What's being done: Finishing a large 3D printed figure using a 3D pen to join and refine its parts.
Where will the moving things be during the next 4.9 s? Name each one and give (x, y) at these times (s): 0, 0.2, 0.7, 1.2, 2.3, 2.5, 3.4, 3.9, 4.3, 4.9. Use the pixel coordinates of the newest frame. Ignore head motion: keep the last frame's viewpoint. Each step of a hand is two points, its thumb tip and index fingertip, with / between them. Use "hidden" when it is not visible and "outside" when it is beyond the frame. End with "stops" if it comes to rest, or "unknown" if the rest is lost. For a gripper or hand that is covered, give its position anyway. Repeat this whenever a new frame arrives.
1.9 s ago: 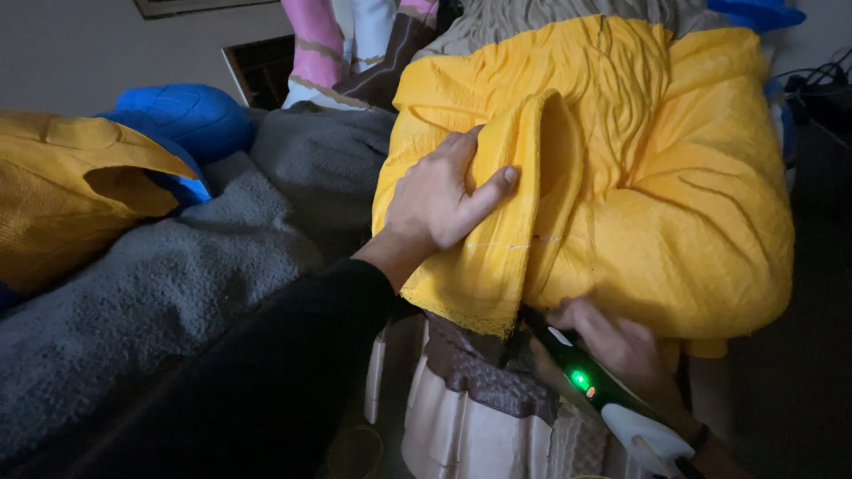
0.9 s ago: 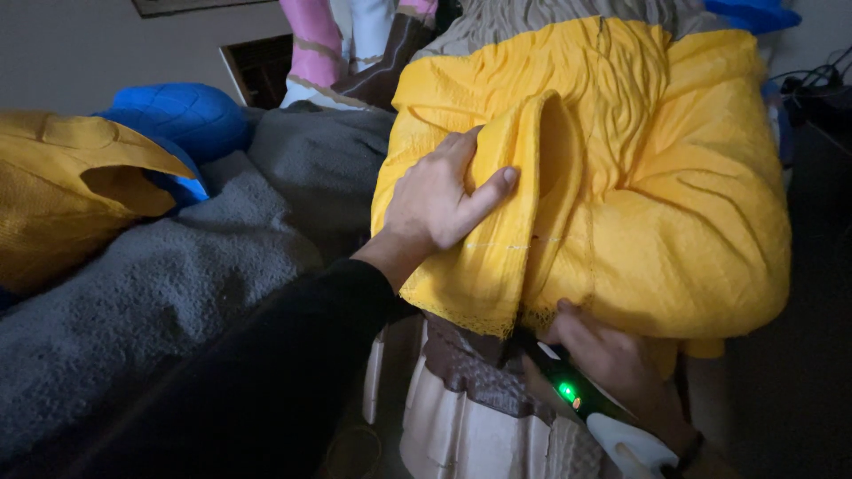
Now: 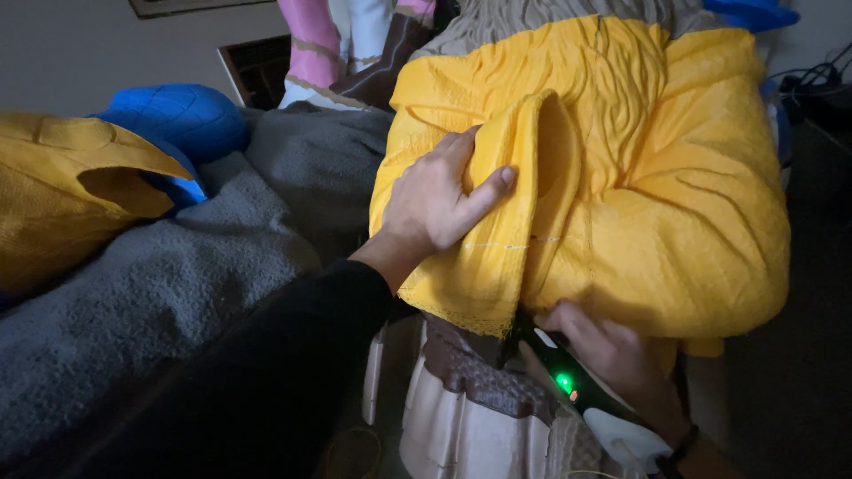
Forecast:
black and white 3D pen: (578, 398) (573, 403) (570, 404) (575, 408) (593, 394) (583, 399) (566, 418) (563, 416) (561, 403) (549, 404)
left hand: (508, 172)/(474, 128) (507, 174)/(473, 130) (506, 172)/(474, 128) (508, 172)/(474, 129) (510, 176)/(477, 131) (510, 176)/(477, 130) (498, 208)/(542, 165) (533, 290)/(572, 192) (552, 271)/(557, 230) (556, 274)/(561, 234)
right hand: (531, 379)/(548, 359) (530, 376)/(548, 358) (543, 346)/(550, 335) (531, 362)/(548, 345) (540, 339)/(556, 317) (535, 349)/(550, 331) (541, 343)/(540, 335) (527, 357)/(541, 346) (525, 360)/(531, 342) (523, 354)/(520, 332)

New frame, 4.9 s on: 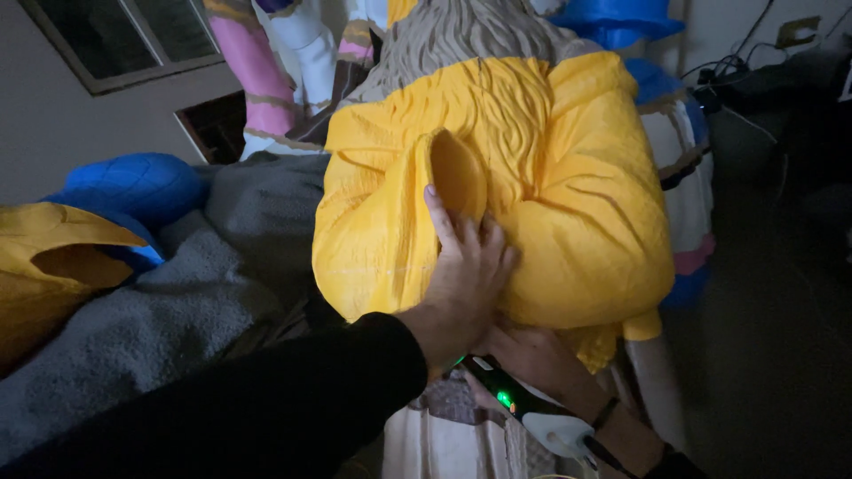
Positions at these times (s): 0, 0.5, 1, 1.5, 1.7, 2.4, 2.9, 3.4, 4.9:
black and white 3D pen: (518, 408) (523, 410) (524, 397) (517, 401) (513, 403) (515, 402) (522, 394) (530, 389) (537, 386)
left hand: (498, 282)/(497, 244) (489, 262)/(492, 236) (494, 256)/(499, 237) (498, 257)/(501, 238) (495, 256)/(501, 233) (493, 266)/(507, 232) (496, 280)/(509, 235) (501, 271)/(505, 232) (500, 262)/(502, 231)
right hand: (488, 363)/(482, 343) (483, 369)/(482, 327) (476, 357)/(492, 339) (475, 355)/(493, 340) (476, 359)/(487, 342) (482, 364)/(487, 346) (481, 372)/(486, 344) (500, 347)/(486, 326) (488, 354)/(498, 333)

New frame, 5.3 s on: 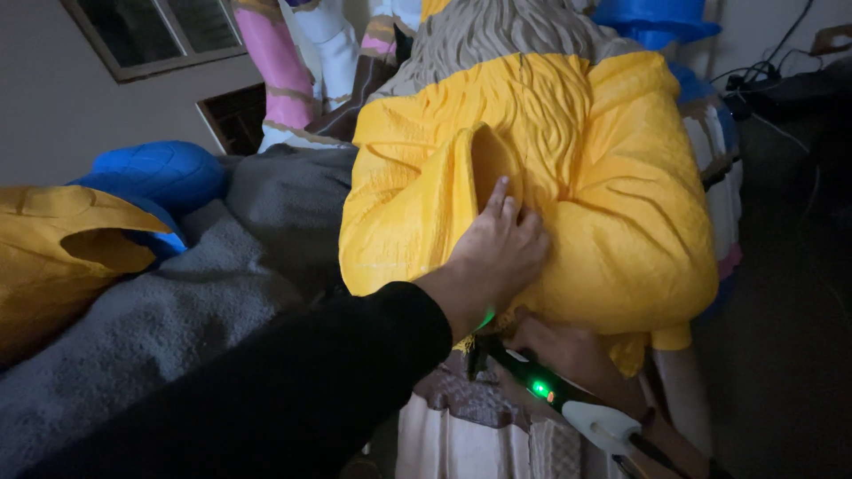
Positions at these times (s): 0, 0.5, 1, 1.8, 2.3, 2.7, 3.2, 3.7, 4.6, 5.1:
black and white 3D pen: (555, 398) (560, 397) (542, 393) (528, 390) (537, 396) (535, 396) (534, 407) (542, 408) (553, 412) (559, 418)
left hand: (531, 260)/(532, 230) (532, 258)/(531, 228) (529, 257)/(525, 234) (531, 256)/(528, 238) (529, 252)/(528, 231) (528, 255)/(528, 234) (528, 255)/(529, 236) (530, 251)/(526, 235) (531, 262)/(547, 231) (537, 257)/(555, 224)
right hand: (506, 364)/(519, 344) (515, 367)/(516, 317) (518, 347)/(521, 333) (507, 348)/(502, 329) (522, 343)/(517, 328) (505, 352)/(509, 335) (509, 351)/(506, 336) (502, 353)/(512, 333) (514, 362)/(524, 345) (515, 379)/(517, 341)

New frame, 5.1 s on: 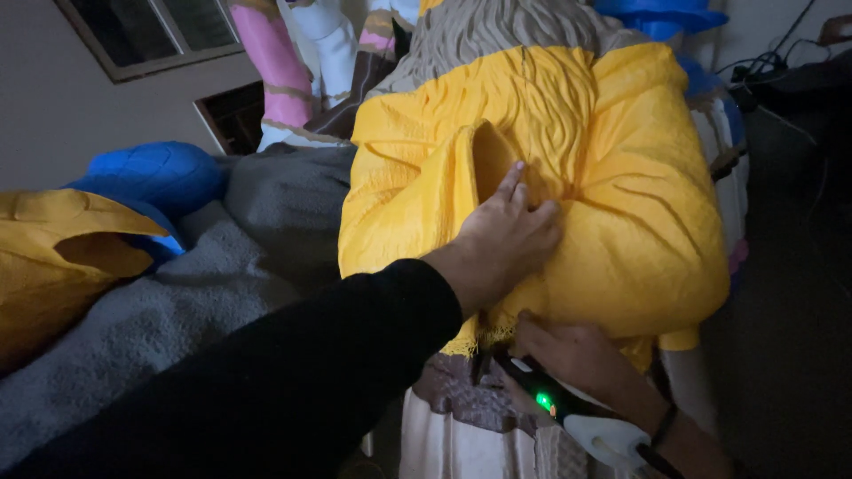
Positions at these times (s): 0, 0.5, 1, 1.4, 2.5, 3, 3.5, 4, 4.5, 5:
black and white 3D pen: (558, 411) (562, 405) (550, 401) (543, 407) (535, 400) (535, 406) (538, 411) (545, 416) (540, 413) (542, 424)
right hand: (515, 374)/(515, 335) (523, 356)/(523, 340) (523, 347)/(522, 335) (512, 354)/(518, 342) (499, 356)/(509, 333) (501, 358)/(515, 345) (510, 357)/(515, 347) (516, 365)/(518, 356) (518, 353)/(517, 343) (518, 363)/(516, 352)

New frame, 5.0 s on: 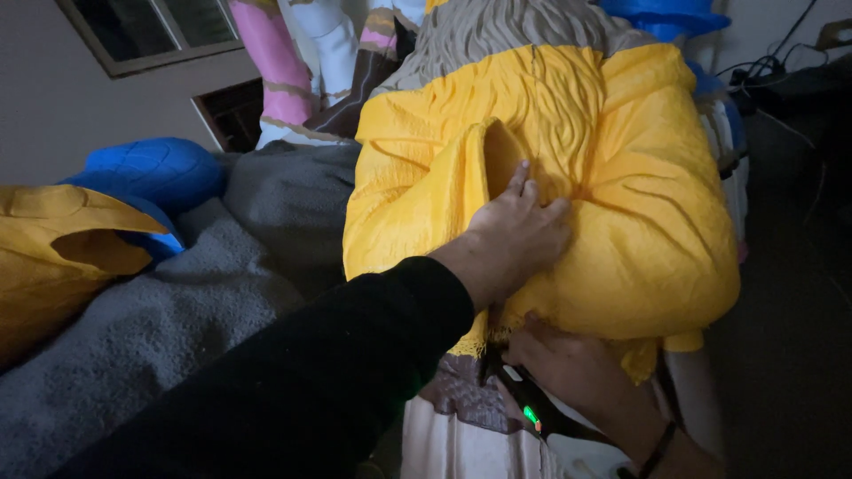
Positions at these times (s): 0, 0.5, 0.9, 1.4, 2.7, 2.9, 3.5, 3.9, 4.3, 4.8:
black and white 3D pen: (545, 424) (559, 423) (558, 430) (573, 429) (587, 408) (586, 413) (585, 413) (590, 408) (593, 408) (588, 418)
left hand: (538, 252)/(555, 226) (549, 246)/(568, 216) (550, 251)/(564, 229) (546, 253)/(568, 224) (556, 248)/(566, 224) (558, 247)/(570, 225) (558, 250)/(568, 224) (560, 252)/(570, 228) (560, 251)/(574, 224) (563, 244)/(575, 216)
right hand: (520, 363)/(518, 351) (535, 359)/(530, 335) (530, 371)/(532, 357) (530, 383)/(537, 361) (542, 359)/(541, 336) (536, 367)/(539, 337) (539, 373)/(547, 351) (546, 362)/(548, 341) (553, 354)/(547, 335) (542, 382)/(545, 357)

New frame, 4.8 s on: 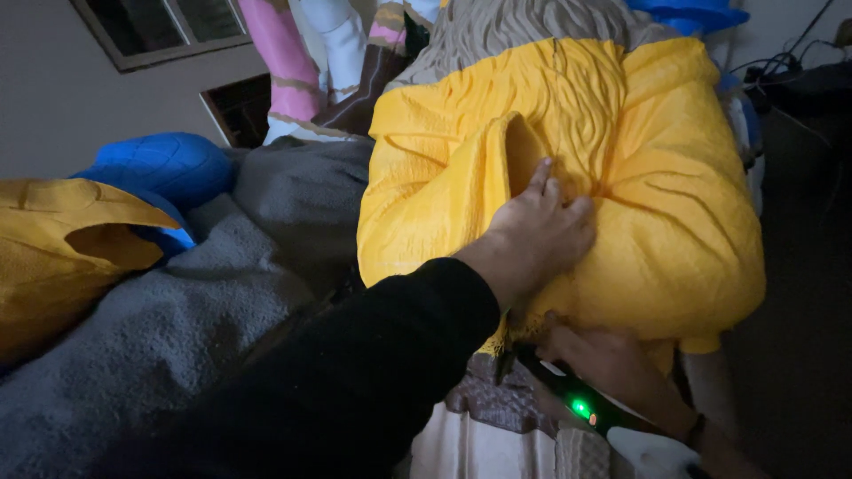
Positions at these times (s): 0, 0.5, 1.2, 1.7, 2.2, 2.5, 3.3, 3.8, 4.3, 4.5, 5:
black and white 3D pen: (596, 419) (600, 408) (576, 423) (562, 421) (571, 408) (560, 408) (556, 403) (568, 411) (575, 415) (574, 413) (569, 409)
left hand: (573, 243)/(586, 215) (577, 245)/(583, 222) (564, 255)/(580, 229) (570, 250)/(584, 223) (567, 250)/(574, 230) stops
right hand: (550, 382)/(554, 356) (558, 361)/(558, 339) (540, 361)/(546, 341) (520, 382)/(535, 360) (524, 363)/(534, 348) (534, 346)/(539, 339) (528, 358)/(532, 338) (550, 362)/(544, 335) (535, 376)/(539, 331) (535, 374)/(540, 326) (536, 360)/(544, 345)

